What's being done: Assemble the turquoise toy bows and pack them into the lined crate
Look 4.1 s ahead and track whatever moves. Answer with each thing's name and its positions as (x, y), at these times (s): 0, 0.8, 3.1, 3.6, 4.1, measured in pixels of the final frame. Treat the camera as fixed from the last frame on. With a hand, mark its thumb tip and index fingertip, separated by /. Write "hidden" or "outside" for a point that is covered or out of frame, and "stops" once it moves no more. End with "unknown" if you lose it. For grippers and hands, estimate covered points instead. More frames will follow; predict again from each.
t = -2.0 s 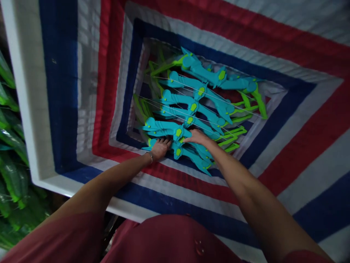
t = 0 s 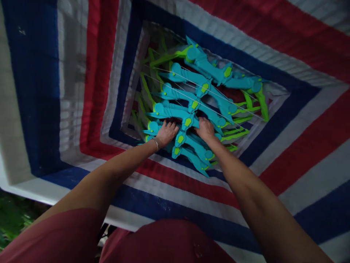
left hand: (175, 130)/(177, 128) (179, 122)/(180, 120) unknown

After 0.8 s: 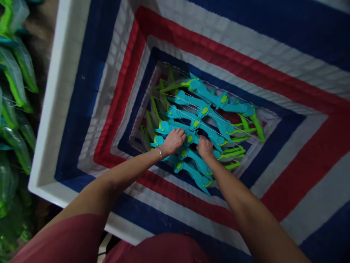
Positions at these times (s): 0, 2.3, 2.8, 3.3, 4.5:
right hand: (200, 143)/(199, 138) (199, 146)/(198, 138) (198, 144)/(197, 136) (192, 139)/(195, 135) (197, 142)/(193, 138)

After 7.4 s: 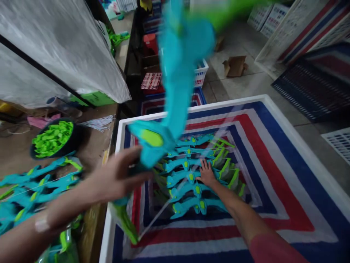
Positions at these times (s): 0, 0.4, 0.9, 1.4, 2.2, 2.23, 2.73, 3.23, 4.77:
turquoise toy bow: hidden (194, 152) (181, 141) (179, 140) (155, 181) (151, 178) (166, 161) (184, 155) hidden

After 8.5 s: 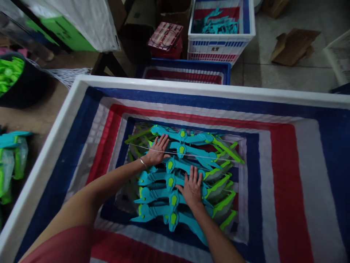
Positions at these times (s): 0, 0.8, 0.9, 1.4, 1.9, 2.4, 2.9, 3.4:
left hand: (170, 154)/(169, 139) (182, 157)/(181, 156) (178, 152)/(178, 152) (180, 142)/(181, 137) (180, 143)/(181, 137) stops
right hand: (175, 182)/(186, 172) (177, 182)/(186, 173) (177, 182)/(186, 173) (177, 182)/(186, 172) (177, 183)/(186, 172) (192, 174)/(192, 168) (217, 148)/(223, 140) (219, 143)/(219, 140)

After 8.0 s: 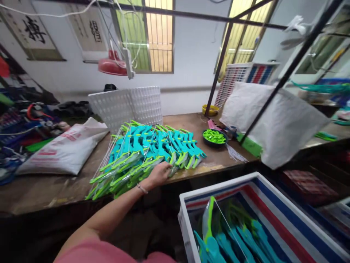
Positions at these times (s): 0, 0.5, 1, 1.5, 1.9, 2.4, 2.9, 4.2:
turquoise toy bow: (137, 137) (134, 133) (174, 154) (320, 232) outside outside outside outside
left hand: (170, 169)/(173, 169) (141, 140)/(135, 136) unknown

